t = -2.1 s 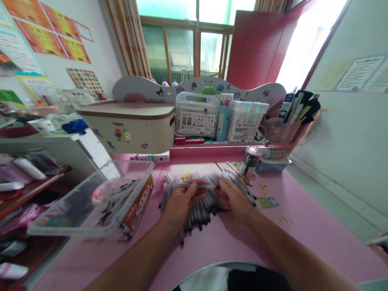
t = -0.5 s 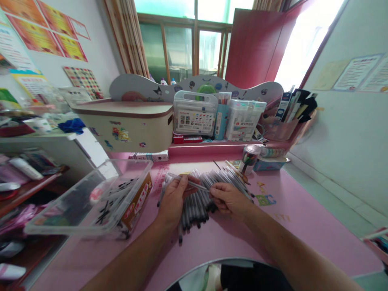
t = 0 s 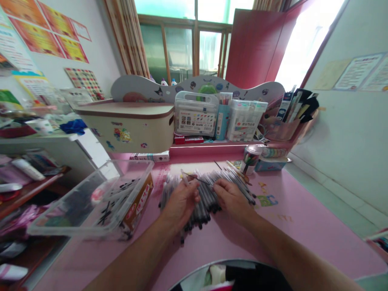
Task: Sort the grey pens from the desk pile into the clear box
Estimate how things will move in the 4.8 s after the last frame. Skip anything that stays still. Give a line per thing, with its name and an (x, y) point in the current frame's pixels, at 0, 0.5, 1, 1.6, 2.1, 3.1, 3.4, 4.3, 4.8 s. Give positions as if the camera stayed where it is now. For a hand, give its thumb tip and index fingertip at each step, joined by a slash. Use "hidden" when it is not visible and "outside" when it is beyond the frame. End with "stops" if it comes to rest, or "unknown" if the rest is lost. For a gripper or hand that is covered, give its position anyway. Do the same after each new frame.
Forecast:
grey gel pen: (190, 188) (204, 212) (202, 212) (118, 162) hidden hidden hidden hidden hidden
left hand: (194, 179)/(193, 178) (207, 199)/(209, 194) (203, 196)/(206, 188) (123, 170)/(127, 166) (152, 174)/(159, 166) (210, 206)/(217, 209) (207, 203)/(214, 204) (207, 205)/(214, 206) (204, 203)/(215, 193)
right hand: (213, 185)/(215, 191) (213, 190)/(209, 194) (223, 177)/(218, 181) (216, 193)/(219, 192) (217, 193)/(218, 193) (215, 193)/(216, 190) (215, 194)/(214, 191) (215, 193)/(210, 186) (209, 194)/(205, 189)

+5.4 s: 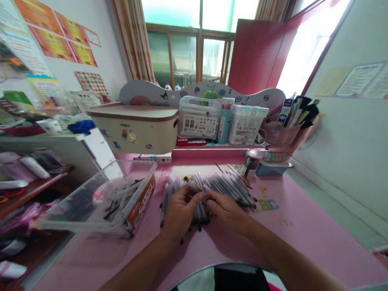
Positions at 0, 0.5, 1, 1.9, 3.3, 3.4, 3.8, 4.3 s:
grey gel pen: (199, 194) (199, 193) (195, 189) (197, 189) (193, 189) stops
left hand: (203, 194)/(202, 193) (204, 193)/(202, 192) (200, 189)/(198, 187) (204, 195)/(205, 189) (197, 185)/(200, 188) (197, 185)/(200, 188) (197, 185)/(200, 189) (192, 183)/(195, 188)
right hand: (206, 202)/(202, 207) (204, 200)/(202, 209) (203, 200)/(201, 205) (215, 183)/(220, 197) (211, 190)/(215, 196) (212, 189)/(213, 193) (212, 189)/(212, 194) (214, 197)/(213, 194)

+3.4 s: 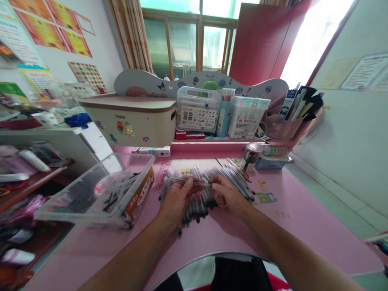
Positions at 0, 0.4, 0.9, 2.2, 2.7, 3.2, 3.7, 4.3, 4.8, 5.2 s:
grey gel pen: (191, 182) (191, 182) (189, 182) (201, 211) (201, 210) (148, 160) hidden hidden hidden hidden
grey gel pen: hidden hidden hidden hidden hidden hidden hidden (212, 188) (207, 185) (196, 184)
left hand: (195, 178)/(199, 181) (195, 178)/(198, 182) (190, 176)/(194, 181) (206, 200)/(208, 188) (203, 199)/(204, 188) (163, 172)/(162, 163) unknown
right hand: (210, 183)/(212, 187) (210, 182)/(211, 187) (213, 190)/(211, 187) (217, 196)/(211, 185) (217, 206)/(201, 184) (216, 188)/(217, 189) (216, 188)/(215, 190) (210, 188)/(213, 189) (216, 181)/(218, 184) (207, 191)/(205, 196)

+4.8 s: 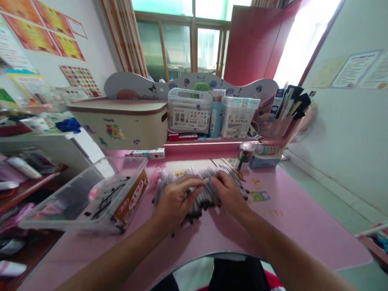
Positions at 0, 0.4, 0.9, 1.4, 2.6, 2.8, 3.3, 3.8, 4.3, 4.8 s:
grey gel pen: (199, 186) (189, 185) (185, 184) (181, 206) (184, 184) (184, 184) (184, 184) (183, 183) (180, 182) (165, 174)
left hand: (199, 189)/(206, 187) (195, 183)/(195, 184) (190, 182)/(191, 185) (193, 183)/(190, 177) (190, 181)/(193, 183) (190, 181)/(193, 183) (190, 181)/(192, 183) (189, 180)/(192, 182) (182, 176)/(187, 182) (163, 169)/(168, 170)
right hand: (209, 181)/(211, 184) (201, 192)/(199, 197) (197, 196)/(189, 193) (206, 179)/(206, 187) (203, 182)/(208, 193) (204, 183)/(206, 187) (204, 182)/(206, 193) (202, 183)/(205, 193) (207, 190)/(205, 187) (212, 179)/(220, 183)

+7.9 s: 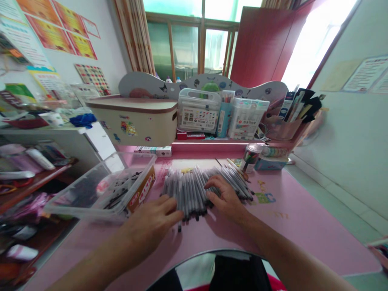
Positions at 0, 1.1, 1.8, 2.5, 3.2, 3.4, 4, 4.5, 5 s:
grey gel pen: hidden (196, 183) (193, 185) (204, 185) (189, 178) stops
left hand: (170, 217)/(179, 221) (193, 180)/(194, 179) (193, 181)/(190, 180) (200, 197)/(205, 200) (192, 178)/(193, 176) (190, 177)/(190, 177) stops
right hand: (209, 193)/(206, 192) (206, 195)/(202, 179) (202, 193)/(206, 203) (215, 183)/(212, 177) (207, 182)/(210, 198) (208, 182)/(213, 195) (208, 184)/(211, 184) (211, 179)/(209, 190) (207, 182)/(211, 191)

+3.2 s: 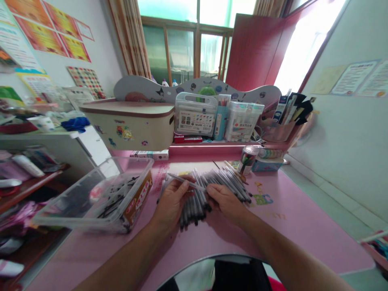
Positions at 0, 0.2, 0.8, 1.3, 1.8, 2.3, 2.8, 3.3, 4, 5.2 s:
grey gel pen: (187, 182) (187, 183) (188, 183) (188, 184) (187, 184) (187, 184) (178, 182) (192, 197) (195, 219) hidden
left hand: (190, 182)/(191, 180) (188, 181)/(188, 181) (188, 183)/(187, 182) (188, 184)/(188, 182) (188, 184)/(187, 182) (184, 181)/(183, 181) (172, 175)/(173, 177) (191, 185)/(192, 191) (198, 205)/(196, 198) (131, 183)/(129, 174)
right hand: (205, 186)/(209, 201) (206, 186)/(211, 198) (207, 187)/(209, 187) (209, 182)/(208, 193) (206, 186)/(209, 194) (210, 192)/(213, 186) (210, 189)/(215, 193) (203, 200)/(201, 196) (200, 204)/(191, 201) (225, 180)/(225, 182)

